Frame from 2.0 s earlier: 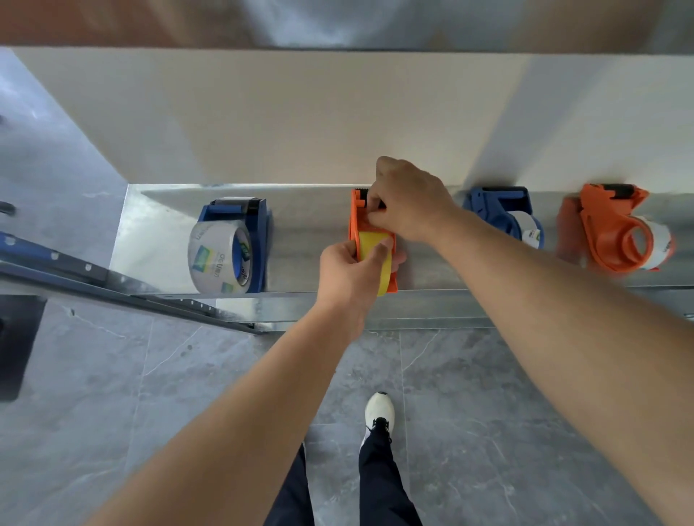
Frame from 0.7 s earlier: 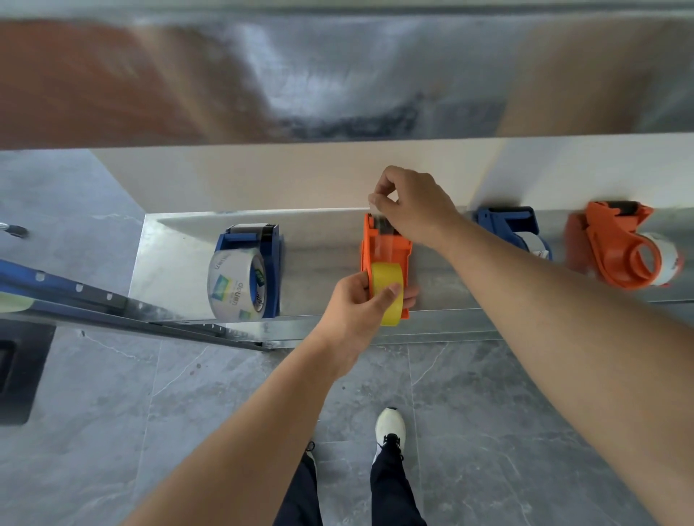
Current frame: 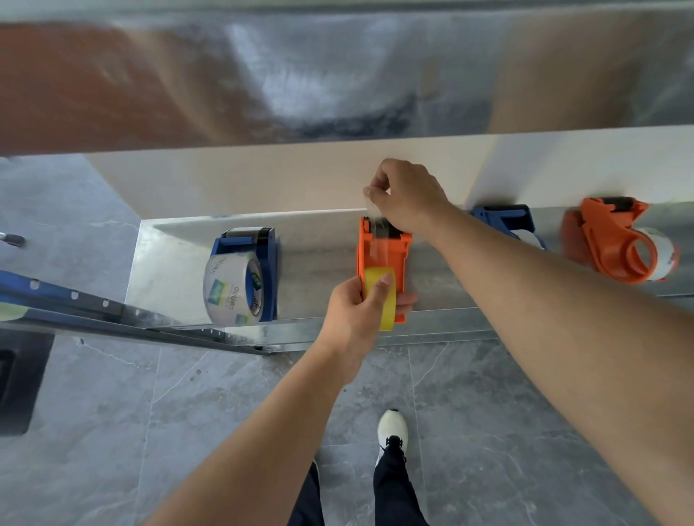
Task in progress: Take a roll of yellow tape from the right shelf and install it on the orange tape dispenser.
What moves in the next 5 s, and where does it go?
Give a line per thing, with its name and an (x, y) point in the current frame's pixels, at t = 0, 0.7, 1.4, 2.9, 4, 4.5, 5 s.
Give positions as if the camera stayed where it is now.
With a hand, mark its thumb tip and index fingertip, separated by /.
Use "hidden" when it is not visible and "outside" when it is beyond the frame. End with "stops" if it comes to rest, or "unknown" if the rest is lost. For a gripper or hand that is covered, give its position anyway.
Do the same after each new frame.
orange tape dispenser: (384, 259) (388, 263) (373, 259) (368, 251) (371, 258) (367, 254) (368, 263)
yellow tape roll: (380, 297) (380, 302) (356, 298) (375, 279) (367, 291) (361, 289) (360, 291)
left hand: (383, 274)/(395, 281) (385, 296)/(393, 292) (357, 301)/(373, 291) (380, 257)/(388, 259) (373, 279)/(383, 275) (366, 277)/(379, 272) (368, 268)/(363, 268)
right hand: (369, 185)/(378, 190) (371, 186)/(384, 193) (386, 236)/(392, 232) (393, 217)/(414, 234) (361, 202)/(363, 225) (364, 190)/(356, 220) (359, 210)/(379, 236)

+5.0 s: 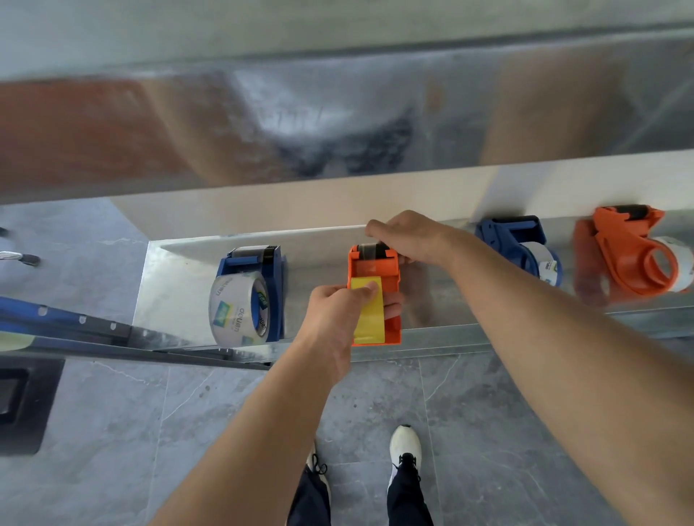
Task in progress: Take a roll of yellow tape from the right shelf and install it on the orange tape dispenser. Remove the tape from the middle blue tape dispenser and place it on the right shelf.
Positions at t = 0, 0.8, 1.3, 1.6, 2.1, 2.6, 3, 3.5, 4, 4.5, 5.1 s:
left hand: (375, 286)/(370, 285) (384, 288)/(390, 287) (383, 287)/(391, 285) (383, 285)/(388, 285) (379, 281)/(385, 286) (391, 270)/(370, 296) (348, 268)/(350, 293) (326, 242)/(333, 242) (358, 229)/(353, 225) (425, 266)/(414, 242) (596, 264)/(536, 242)
right hand: (365, 226)/(385, 252) (366, 239)/(390, 248) (371, 236)/(397, 245) (404, 230)/(397, 242) (433, 236)/(418, 244) (410, 243)/(399, 242) (397, 240)/(405, 280) (405, 224)/(404, 248) (441, 228)/(411, 240) (530, 273)/(477, 284) (690, 267)/(612, 287)

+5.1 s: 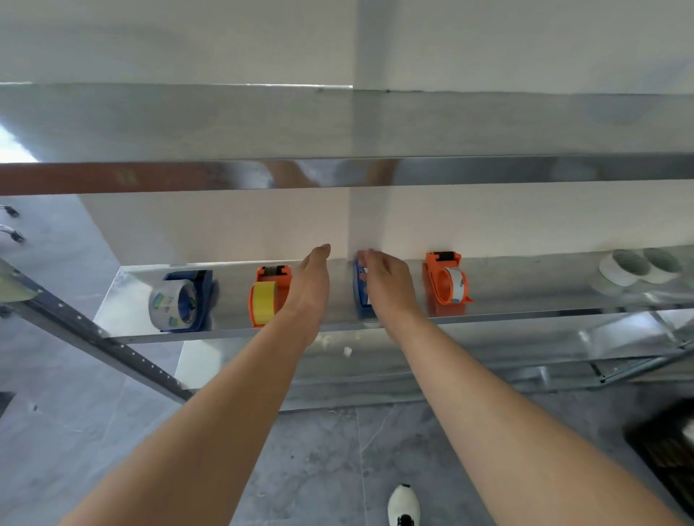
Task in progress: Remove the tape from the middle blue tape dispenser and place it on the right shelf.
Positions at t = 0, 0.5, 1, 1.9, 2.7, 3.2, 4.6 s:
blue tape dispenser: (362, 286) (362, 286) (362, 286) (362, 286) (376, 282) (373, 281) (368, 280)
thin, nearly empty tape roll: (372, 283) (372, 283) (372, 283) (371, 279) (373, 292) (373, 295) (369, 298)
left hand: (328, 247)/(327, 248) (366, 246)/(363, 250) (370, 253)/(373, 258) (387, 281)/(370, 263) (379, 288)/(362, 289) (363, 291)/(361, 293) (355, 296)/(352, 298)
right hand: (371, 250)/(353, 265) (419, 244)/(397, 255) (418, 249)/(399, 257) (410, 270)/(392, 276) (402, 281)/(403, 275) (392, 280)/(395, 272) (386, 272)/(379, 261)

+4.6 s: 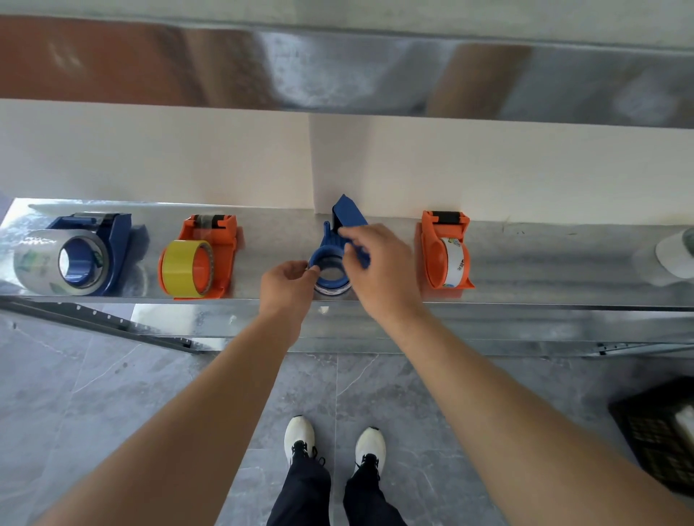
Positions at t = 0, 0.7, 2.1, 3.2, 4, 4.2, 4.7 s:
thin, nearly empty tape roll: (331, 273) (331, 269) outside outside outside outside outside
left hand: (315, 267)/(312, 266) (306, 266)/(319, 271) outside outside outside outside outside
right hand: (352, 244)/(346, 226) (336, 267)/(346, 253) outside outside outside outside outside

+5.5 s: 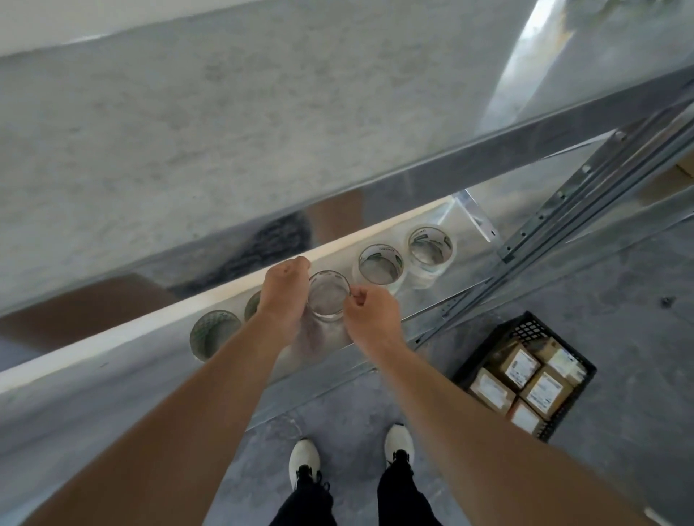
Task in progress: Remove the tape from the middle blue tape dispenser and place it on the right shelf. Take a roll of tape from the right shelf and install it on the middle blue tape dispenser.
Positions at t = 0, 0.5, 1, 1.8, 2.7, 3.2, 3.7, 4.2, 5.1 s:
clear tape roll: (381, 267) (381, 267) (381, 267) (379, 268) (386, 255) (381, 294) (335, 415) outside hidden
left hand: (306, 265)/(312, 269) (311, 264)/(319, 268) (331, 248)/(344, 257) (360, 257)/(369, 268) (349, 252)/(369, 245) (321, 303)/(348, 287) (195, 510)/(254, 466) unknown
right hand: (352, 300)/(349, 314) (350, 310)/(351, 323) (382, 287)/(382, 308) (403, 274)/(410, 272) (424, 279)/(426, 249) (414, 321)/(424, 264) (354, 467)/(381, 395) outside unknown

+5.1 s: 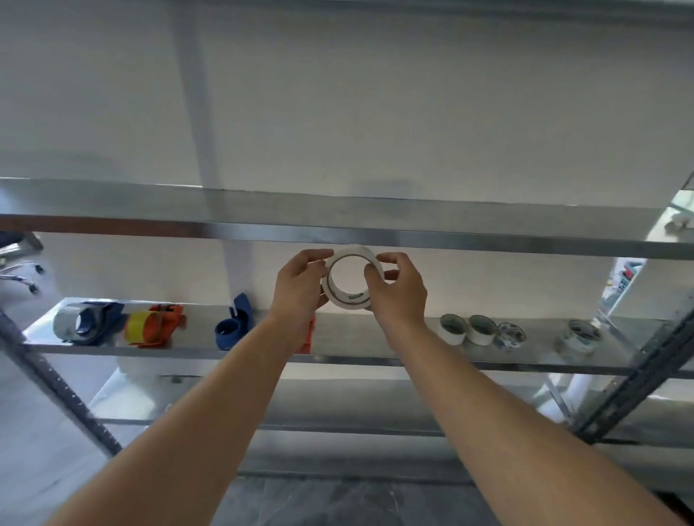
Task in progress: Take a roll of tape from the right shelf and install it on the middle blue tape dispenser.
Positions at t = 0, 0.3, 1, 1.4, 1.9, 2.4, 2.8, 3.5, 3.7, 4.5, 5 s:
clear tape roll: (352, 278) (287, 284) (224, 262) (191, 254) (170, 258) (172, 258) (169, 252) (169, 277) (165, 276) (161, 291) (166, 300)
left hand: (325, 269)/(336, 258) (257, 283)/(266, 265) (196, 273)/(202, 267) (176, 261)/(178, 255) (155, 263)/(163, 258) (152, 255)/(161, 247) (148, 241)/(152, 238) (157, 269)/(164, 251) (156, 265)/(160, 252) (158, 286)/(160, 266) (161, 292)/(165, 277)
right hand: (370, 260)/(378, 255) (302, 267)/(311, 261) (235, 247)/(242, 243) (199, 240)/(208, 238) (181, 251)/(193, 245) (180, 245)/(190, 225) (182, 241)/(192, 230) (174, 261)/(180, 244) (172, 261)/(179, 245) (172, 267)/(180, 271) (190, 272)/(190, 285)

